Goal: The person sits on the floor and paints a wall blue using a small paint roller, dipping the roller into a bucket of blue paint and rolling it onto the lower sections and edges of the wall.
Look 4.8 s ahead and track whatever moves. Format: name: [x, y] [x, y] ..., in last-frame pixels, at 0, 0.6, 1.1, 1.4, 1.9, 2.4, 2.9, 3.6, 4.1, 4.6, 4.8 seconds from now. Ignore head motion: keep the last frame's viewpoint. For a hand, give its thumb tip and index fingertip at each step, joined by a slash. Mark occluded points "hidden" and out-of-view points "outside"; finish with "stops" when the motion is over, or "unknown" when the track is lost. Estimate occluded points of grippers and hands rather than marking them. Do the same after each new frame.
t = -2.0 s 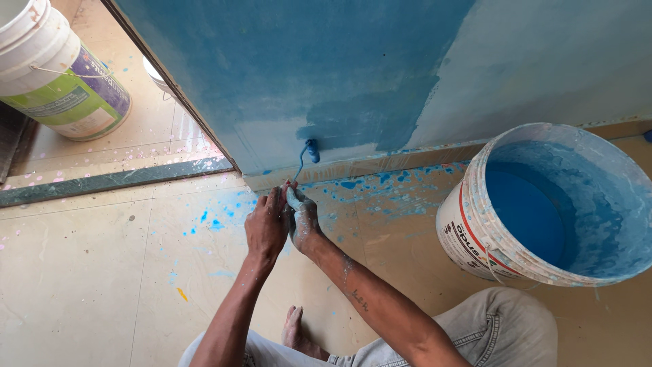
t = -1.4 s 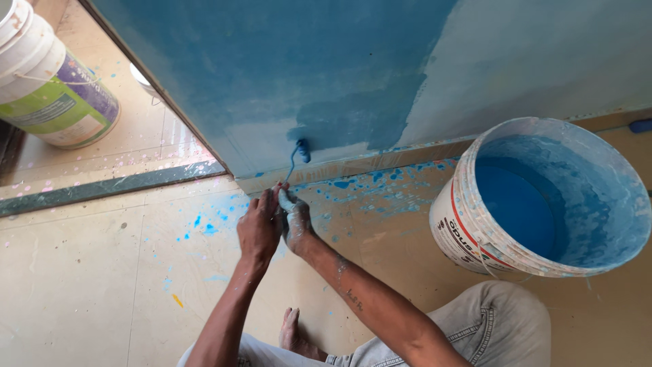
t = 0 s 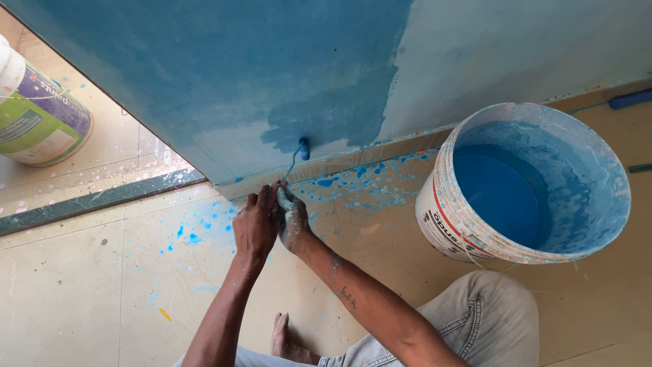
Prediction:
small blue paint roller: [304, 149] [305, 152] [339, 149] [315, 157] [330, 155] [340, 152] [350, 149] [305, 157] [320, 155] [325, 154] [289, 161]
left hand: [279, 199]/[273, 186] [281, 205]/[276, 190] [307, 201]/[304, 181] [290, 211]/[285, 191] [300, 208]/[296, 188] [308, 205]/[306, 184] [321, 202]/[317, 180] [280, 209]/[277, 191] [291, 206]/[285, 188] [297, 204]/[292, 190] [269, 213]/[262, 202]
right hand: [283, 184]/[273, 180] [287, 189]/[274, 186] [317, 184]/[303, 178] [296, 192]/[284, 185] [307, 191]/[296, 186] [318, 186]/[306, 180] [328, 182]/[316, 177] [286, 191]/[273, 187] [299, 187]/[284, 187] [303, 186]/[291, 183] [272, 197]/[259, 197]

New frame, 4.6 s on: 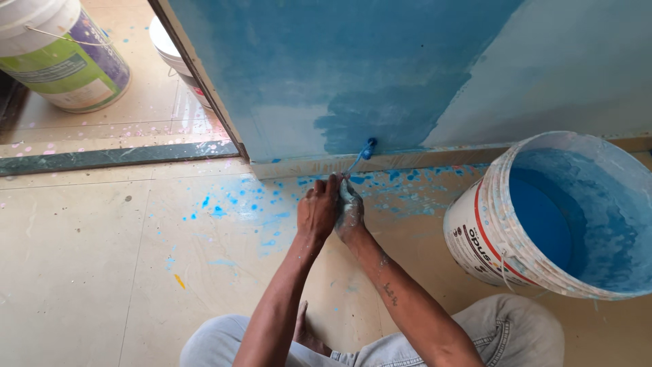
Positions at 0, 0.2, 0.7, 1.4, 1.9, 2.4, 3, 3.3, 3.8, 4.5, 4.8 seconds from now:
small blue paint roller: [369, 149] [332, 149] [342, 151] [319, 157] [329, 131] [333, 116] [334, 103] [328, 135] [326, 119] [332, 136] [352, 93]
left hand: [331, 193]/[329, 179] [302, 198]/[297, 185] [310, 195]/[308, 184] [322, 207]/[323, 201] [328, 197]/[327, 187] [326, 191]/[324, 182] [329, 186]/[322, 173] [327, 195]/[320, 182] [327, 189]/[320, 177] [335, 197]/[326, 184] [347, 182]/[334, 165]
right hand: [342, 177]/[330, 172] [310, 182]/[297, 180] [319, 179]/[305, 174] [318, 200]/[319, 206] [325, 189]/[327, 192] [324, 181]/[325, 182] [325, 171]/[323, 177] [323, 182]/[321, 191] [322, 177]/[319, 184] [329, 186]/[327, 192] [344, 166]/[338, 170]

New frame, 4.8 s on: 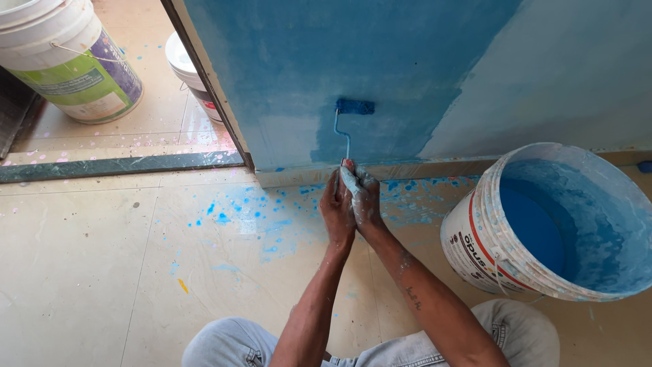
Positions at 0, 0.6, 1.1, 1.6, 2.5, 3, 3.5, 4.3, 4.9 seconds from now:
small blue paint roller: [354, 107] [364, 113] [376, 150] [382, 145] [406, 95] [381, 138] [385, 121] [403, 128] [415, 118]
left hand: [349, 190]/[337, 174] [356, 193]/[344, 178] [370, 208]/[360, 197] [390, 206]/[378, 191] [401, 182]/[385, 166] [389, 201]/[373, 187] [390, 194]/[373, 178] [409, 194]/[392, 179] [420, 187]/[401, 169]
right hand: [346, 175]/[341, 179] [354, 177]/[348, 182] [365, 193]/[361, 203] [382, 191]/[377, 194] [397, 162]/[391, 167] [381, 186]/[375, 192] [383, 173]/[379, 184] [402, 178]/[396, 180] [411, 171]/[404, 170]

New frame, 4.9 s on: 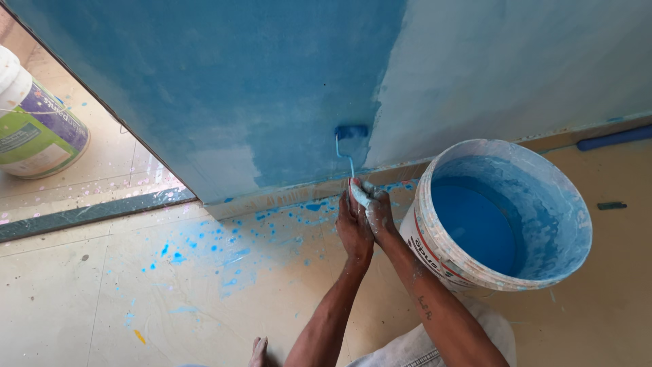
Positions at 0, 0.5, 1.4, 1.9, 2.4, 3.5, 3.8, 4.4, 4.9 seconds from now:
small blue paint roller: [351, 133] [353, 136] [362, 120] [341, 167] [320, 170] [311, 136] [304, 144] [278, 174] [261, 130]
left hand: [366, 199]/[347, 183] [369, 200]/[350, 186] [369, 199]/[353, 185] [353, 225]/[339, 214] [338, 225]/[322, 215] [326, 208]/[310, 197] [314, 212]/[301, 201] [298, 230]/[286, 221] [279, 208]/[264, 195]
right hand: [356, 184]/[351, 184] [359, 186]/[354, 185] [362, 182]/[357, 182] [345, 210]/[341, 215] [327, 210]/[325, 217] [316, 192]/[313, 195] [307, 195]/[305, 204] [288, 214]/[289, 224] [268, 192]/[266, 192]

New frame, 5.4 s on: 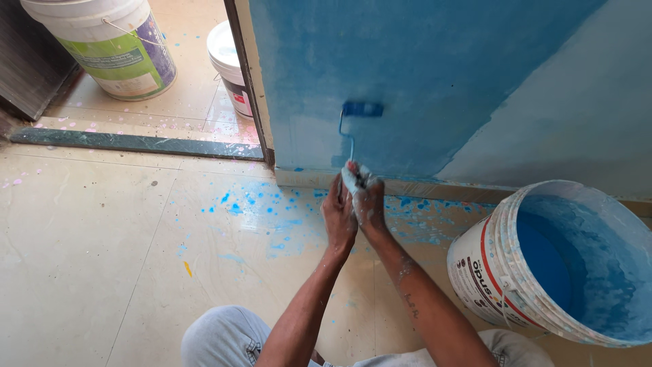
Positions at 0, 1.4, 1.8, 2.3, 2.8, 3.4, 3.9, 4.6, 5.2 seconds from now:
small blue paint roller: [362, 110] [361, 133] [386, 102] [404, 83] [342, 157] [342, 155] [341, 159] [348, 129] [348, 120]
left hand: [352, 189]/[340, 174] [354, 197]/[341, 180] [370, 186]/[358, 169] [384, 180]/[371, 162] [343, 221]/[334, 212] [335, 215]/[325, 204] [333, 214]/[328, 205] [337, 206]/[328, 193] [334, 197]/[328, 187]
right hand: [349, 172]/[345, 180] [350, 182]/[346, 179] [369, 168]/[363, 167] [384, 159]/[377, 160] [339, 207]/[336, 211] [332, 200]/[329, 206] [331, 203]/[329, 208] [335, 192]/[332, 191] [334, 183]/[331, 186]

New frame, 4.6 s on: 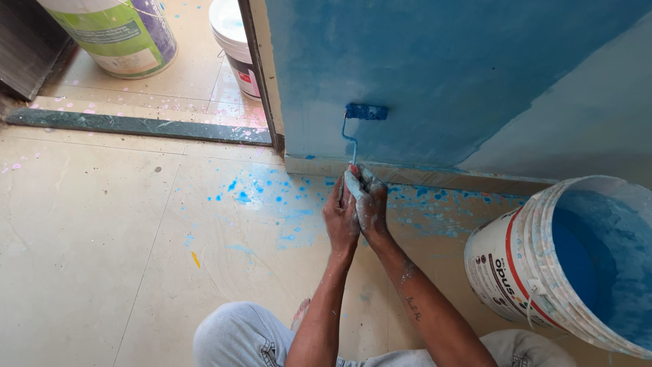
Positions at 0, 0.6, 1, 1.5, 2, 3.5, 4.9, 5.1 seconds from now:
small blue paint roller: [366, 112] [367, 103] [360, 115] [361, 106] [357, 111] [374, 101] [315, 95] [353, 101]
left hand: [353, 195]/[342, 181] [349, 187]/[343, 175] [348, 187]/[337, 175] [348, 181]/[339, 167] [357, 186]/[355, 173] [426, 168]/[429, 155] [374, 156]/[382, 149] [397, 166]/[404, 156]
right hand: [350, 180]/[347, 180] [350, 171]/[346, 174] [346, 172]/[343, 183] [344, 165]/[340, 173] [354, 169]/[352, 179] [404, 158]/[415, 156] [356, 150]/[367, 150] [379, 156]/[391, 158]

